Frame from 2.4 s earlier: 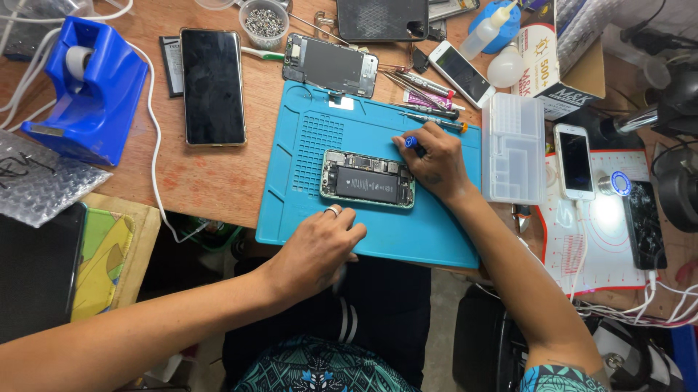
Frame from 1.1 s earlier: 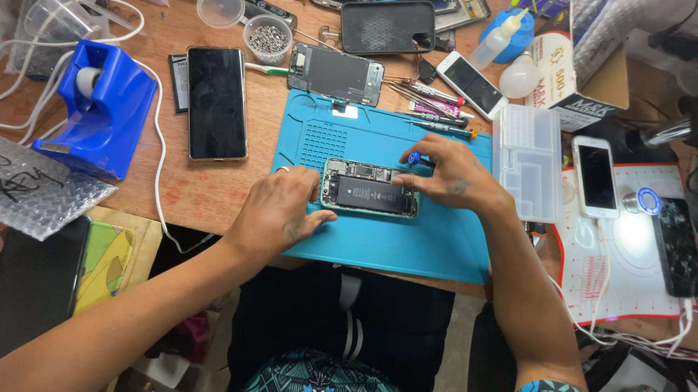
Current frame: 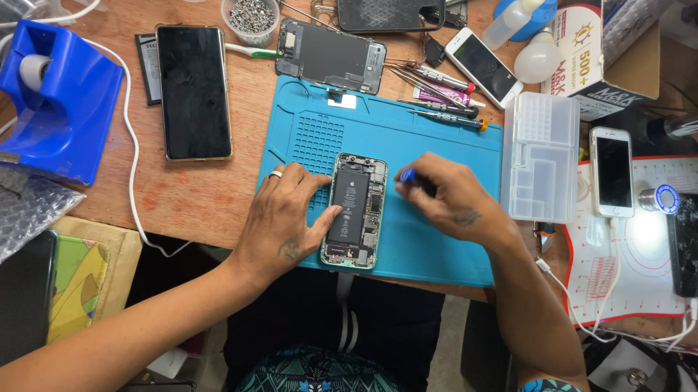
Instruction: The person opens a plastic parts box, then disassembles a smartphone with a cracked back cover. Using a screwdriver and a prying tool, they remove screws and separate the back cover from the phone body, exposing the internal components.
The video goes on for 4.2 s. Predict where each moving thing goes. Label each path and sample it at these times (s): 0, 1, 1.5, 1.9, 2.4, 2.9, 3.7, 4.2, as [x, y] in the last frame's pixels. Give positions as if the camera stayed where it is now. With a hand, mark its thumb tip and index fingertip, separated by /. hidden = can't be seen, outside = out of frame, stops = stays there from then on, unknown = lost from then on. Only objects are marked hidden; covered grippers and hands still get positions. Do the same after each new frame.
blue-capped screwdriver: [416, 180] [388, 116] [367, 99] [360, 100] [351, 96] [435, 124] [454, 138] [454, 138]
red-capped screwdriver: [445, 78] [445, 78] [445, 78] [445, 78] [445, 78] [445, 78] [445, 78] [456, 87]
left hand: [337, 210]/[323, 181] [369, 222]/[373, 190] [368, 219]/[374, 189] [368, 218]/[374, 190] [367, 218]/[373, 190] [367, 220]/[366, 201] stops
right hand: [402, 186]/[401, 184] [390, 154]/[418, 111] [392, 153]/[423, 109] [392, 152]/[421, 109] [384, 153]/[416, 107] [435, 160]/[453, 112] [462, 96]/[458, 80] [468, 98]/[473, 89]

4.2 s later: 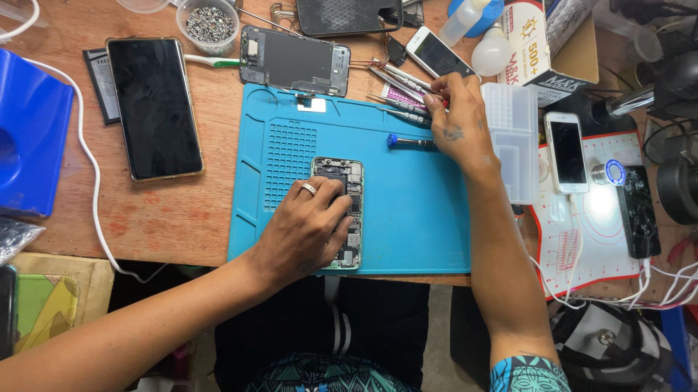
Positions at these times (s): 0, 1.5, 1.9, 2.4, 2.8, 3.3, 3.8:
red-capped screwdriver: [419, 86] [434, 101] [431, 111] [429, 129] [381, 145] stops
purple glue tube: [405, 97] [405, 97] [424, 75] stops
right hand: [430, 96]/[434, 87] [457, 104]/[449, 81] [441, 112]/[430, 103] [413, 130]/[446, 104] [370, 154]/[392, 120] stops

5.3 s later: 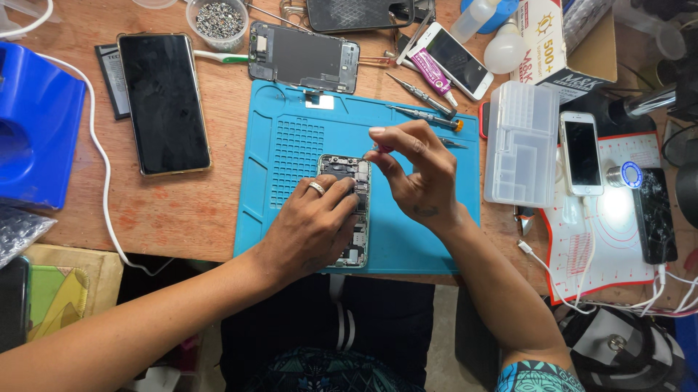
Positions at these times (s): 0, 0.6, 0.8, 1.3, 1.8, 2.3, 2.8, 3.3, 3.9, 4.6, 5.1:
red-capped screwdriver: [377, 149] [374, 142] [374, 139] [379, 148] [382, 140] [385, 140] [406, 129] [413, 97] [414, 96] [440, 100] [386, 159]
left hand: [351, 220]/[353, 198] [353, 221]/[353, 197] [353, 220]/[352, 199] [354, 220]/[353, 200] [353, 219]/[351, 203] [355, 219]/[352, 202] [352, 202]/[350, 184] [345, 124]/[347, 114] [358, 108]/[355, 107] [346, 111]/[351, 112] [347, 187]/[353, 166]
right hand: [367, 155]/[374, 127] [365, 152]/[374, 114] [368, 152]/[379, 111] [367, 158]/[381, 122] [372, 153]/[390, 109] [375, 152]/[392, 109] [398, 136]/[434, 96] [410, 100]/[446, 67] [409, 100]/[445, 69] [426, 108]/[468, 73] [377, 163]/[395, 128]

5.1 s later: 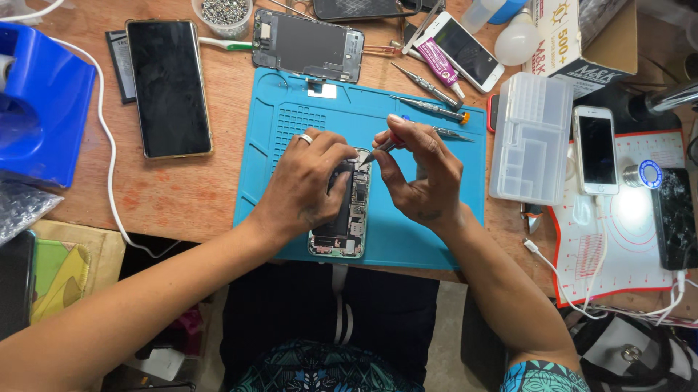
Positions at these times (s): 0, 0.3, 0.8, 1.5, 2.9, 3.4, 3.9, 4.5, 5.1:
red-capped screwdriver: [383, 148] [380, 150] [382, 150] [382, 156] [389, 147] [398, 140] [450, 109] [459, 107] [452, 112]
left hand: [346, 176]/[352, 155] [345, 177]/[349, 161] [346, 177]/[351, 160] [346, 177]/[350, 160] [349, 178]/[352, 163] [353, 172]/[347, 167] [356, 95]/[356, 93] [354, 97]/[361, 94] [365, 174]/[365, 157]
right hand: [375, 153]/[392, 116] [373, 156]/[390, 118] [373, 158]/[389, 122] [371, 165]/[377, 134] [381, 157]/[404, 108] [394, 146]/[424, 99] [442, 112]/[487, 75] [454, 109]/[496, 75] [444, 109]/[464, 74]

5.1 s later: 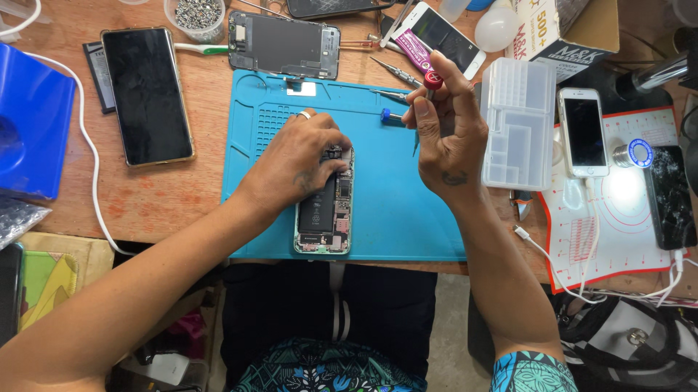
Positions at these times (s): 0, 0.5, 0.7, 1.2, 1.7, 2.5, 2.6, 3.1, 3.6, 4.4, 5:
blue-capped screwdriver: [397, 119] [397, 119] [397, 119] [397, 119] [397, 119] [397, 119] [397, 119] [397, 119] [403, 122] [420, 64] [454, 97]
red-capped screwdriver: [429, 100] [410, 104] [373, 156] [368, 157] [374, 149] [401, 128] [401, 128] [407, 122] [408, 98] [426, 73] [420, 78]
small metal cover plate: [347, 157] [347, 157] [347, 157] [346, 157] [345, 157] [352, 94] stops
left hand: [349, 168]/[349, 152] [339, 160]/[345, 147] [329, 162]/[334, 151] [337, 172]/[332, 162] [342, 169]/[333, 162] [350, 98]/[343, 95] [348, 99]/[342, 96] [341, 98]/[337, 97] [345, 103]/[343, 100] [298, 155]/[296, 150] [272, 212]/[268, 206]
right hand: [421, 98]/[437, 61] [398, 116]/[405, 85] [359, 165]/[360, 145] [355, 172]/[351, 154] [357, 165]/[358, 147] [381, 135]/[385, 124] [381, 135]/[385, 124] [393, 125]/[394, 116] [403, 128]/[419, 84] [431, 78]/[433, 69] [431, 87]/[438, 78]

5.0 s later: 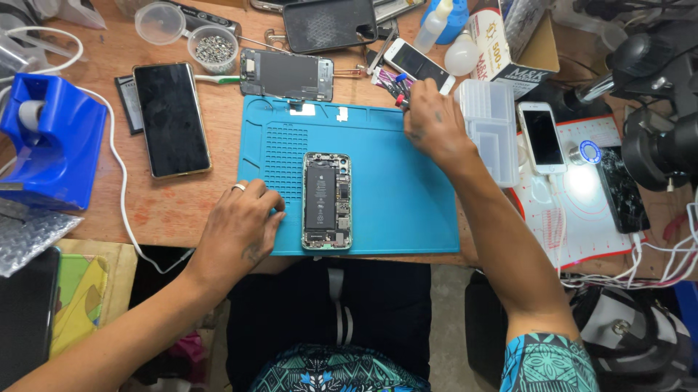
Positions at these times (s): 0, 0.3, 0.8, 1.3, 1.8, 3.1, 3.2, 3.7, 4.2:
blue-capped screwdriver: [429, 103] [446, 116] [487, 162] [553, 163] [565, 162] [443, 152] [444, 148] [444, 150] [463, 146]
red-capped screwdriver: [401, 100] [446, 123] [495, 172] [522, 181] [525, 183] [466, 143] [467, 140] [463, 142] [464, 151]
orange-capped screwdriver: hidden hidden hidden [511, 185] [513, 186] [455, 165] [454, 161] hidden hidden
black-capped silver screwdriver: [393, 87] [435, 114] [469, 175] [528, 154] [529, 152] [442, 146] [442, 143] [440, 144] [446, 151]
clear plastic parts box: [490, 133] [490, 133] [490, 133] [489, 134] [495, 124] outside outside hidden hidden
left hand: [281, 215]/[277, 210] [280, 215]/[277, 209] [291, 209]/[287, 207] [485, 152]/[461, 140] [498, 119]/[466, 136] outside outside outside [80, 246]/[65, 215]
right hand: [411, 107]/[417, 100] [435, 128]/[443, 135] [471, 177]/[471, 173] [523, 164]/[519, 161] [528, 165]/[520, 157] [447, 151]/[451, 152] [447, 149]/[451, 151] [446, 152]/[449, 147] [447, 158]/[449, 150]

